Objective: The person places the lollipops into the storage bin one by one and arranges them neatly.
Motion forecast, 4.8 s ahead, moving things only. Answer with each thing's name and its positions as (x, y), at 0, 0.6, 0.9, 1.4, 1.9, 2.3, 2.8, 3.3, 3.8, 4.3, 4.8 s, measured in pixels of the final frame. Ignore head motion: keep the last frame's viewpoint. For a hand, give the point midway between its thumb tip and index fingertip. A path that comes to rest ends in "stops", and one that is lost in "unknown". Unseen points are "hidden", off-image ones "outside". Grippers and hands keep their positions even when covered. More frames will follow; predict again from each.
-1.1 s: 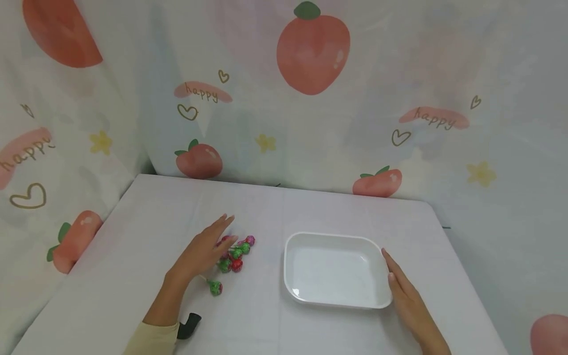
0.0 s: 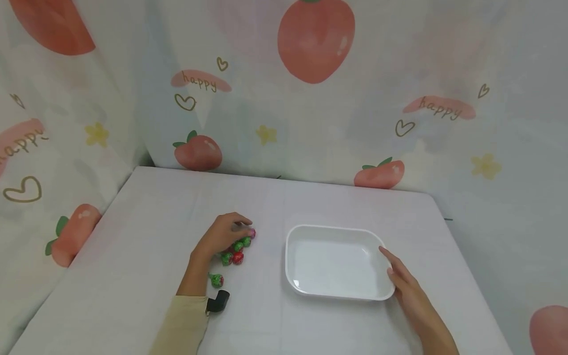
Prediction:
pink lollipop: (251, 234) (253, 234) (253, 234) (254, 234) (258, 224) (263, 222) (287, 221) (316, 227) (337, 239) (349, 246) (357, 248)
left hand: (262, 229) (265, 231) (265, 233) (267, 232) (270, 224) (276, 222) (299, 222) (329, 229) (348, 242) (361, 247) (368, 249)

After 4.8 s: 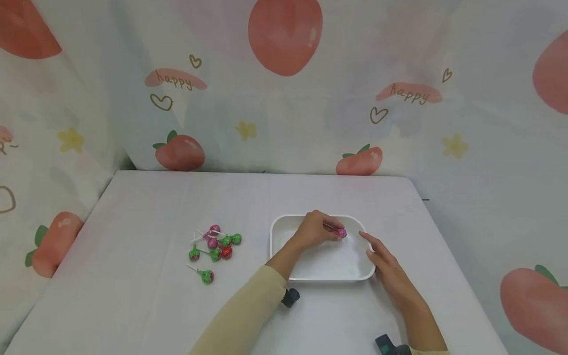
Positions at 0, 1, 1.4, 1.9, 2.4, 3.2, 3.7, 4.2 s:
left hand: (352, 233) (351, 234) (350, 235) (350, 235) (350, 234) (348, 234) (342, 233) (326, 231)

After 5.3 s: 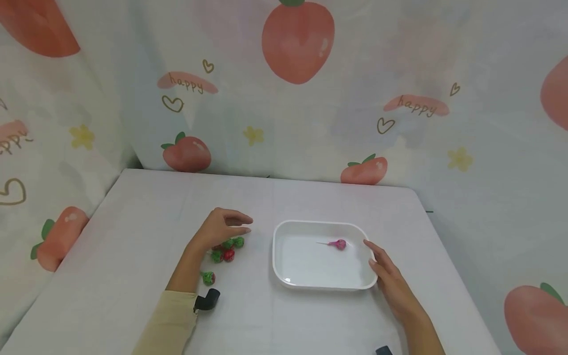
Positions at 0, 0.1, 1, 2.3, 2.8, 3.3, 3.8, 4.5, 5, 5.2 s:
pink lollipop: hidden hidden hidden (213, 231) (213, 231) (212, 223) (223, 218) (244, 218) (265, 218) (279, 221)
left hand: (261, 226) (258, 228) (235, 227) (225, 232) (225, 233) (225, 225) (235, 221) (257, 220) (278, 220) (291, 222)

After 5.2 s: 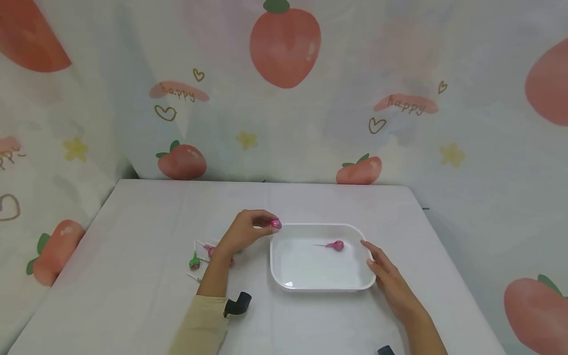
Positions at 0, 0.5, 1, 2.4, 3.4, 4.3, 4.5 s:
pink lollipop: (275, 225) (298, 229) (317, 236) (344, 255) (340, 254) stops
left hand: (288, 225) (311, 230) (329, 239) (355, 254) (350, 252) (347, 248) (348, 246)

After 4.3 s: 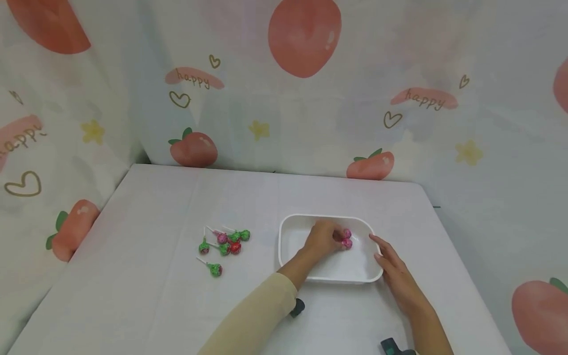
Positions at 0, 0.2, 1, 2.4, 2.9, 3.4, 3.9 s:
left hand: (355, 241) (355, 239) (341, 239) (245, 235) (232, 236) (236, 236) (237, 238)

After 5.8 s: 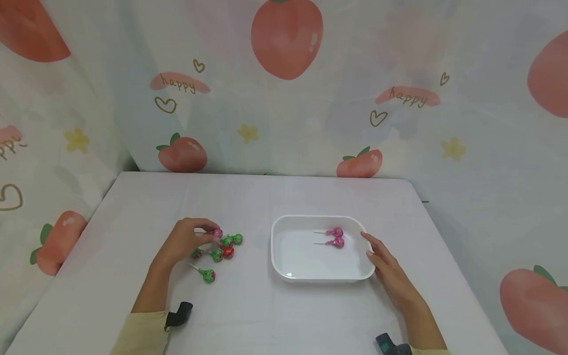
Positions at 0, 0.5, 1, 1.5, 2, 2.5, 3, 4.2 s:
pink lollipop: (217, 233) (231, 228) (241, 223) (256, 224) (272, 226) (290, 228) (306, 236) (331, 242)
left hand: (230, 235) (243, 229) (255, 226) (270, 225) (285, 227) (304, 230) (319, 237) (344, 244)

